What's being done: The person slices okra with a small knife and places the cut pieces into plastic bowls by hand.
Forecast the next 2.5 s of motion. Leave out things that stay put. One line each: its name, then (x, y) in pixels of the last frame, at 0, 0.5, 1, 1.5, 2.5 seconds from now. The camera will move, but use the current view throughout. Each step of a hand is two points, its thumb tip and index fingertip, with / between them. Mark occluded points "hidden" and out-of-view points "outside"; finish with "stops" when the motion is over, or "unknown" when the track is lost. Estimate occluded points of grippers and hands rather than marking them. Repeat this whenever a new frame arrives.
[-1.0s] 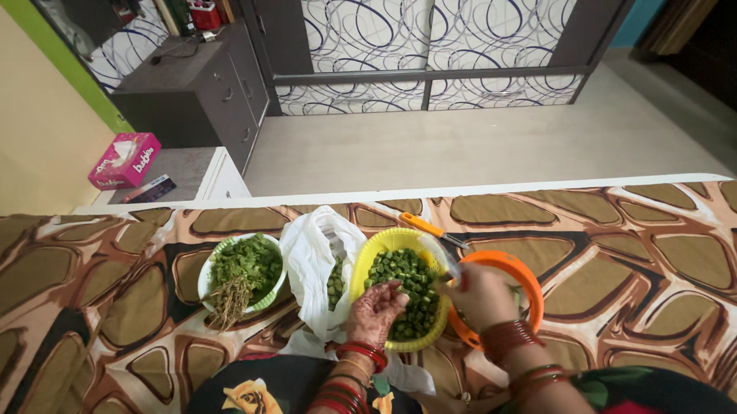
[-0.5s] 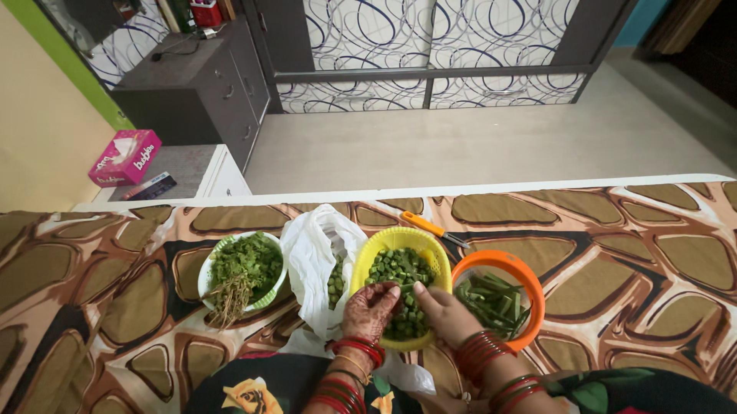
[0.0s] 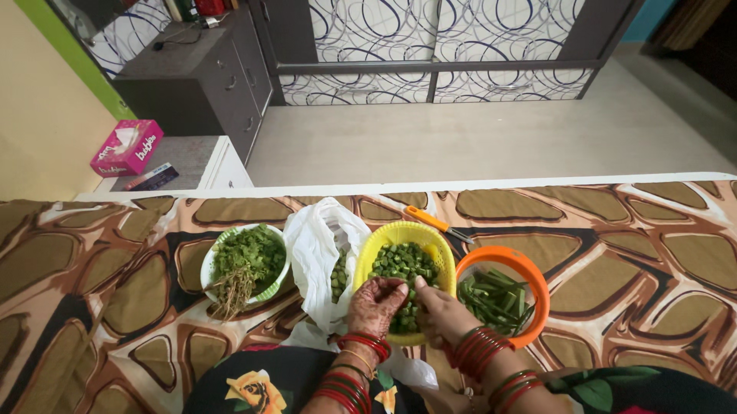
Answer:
small knife with steel blade: hidden hidden (452, 267) (494, 257) hidden
right hand: (419, 280)/(422, 307) (415, 283)/(423, 314) (451, 269)/(464, 284) (490, 280)/(509, 278) (440, 275)/(434, 278)

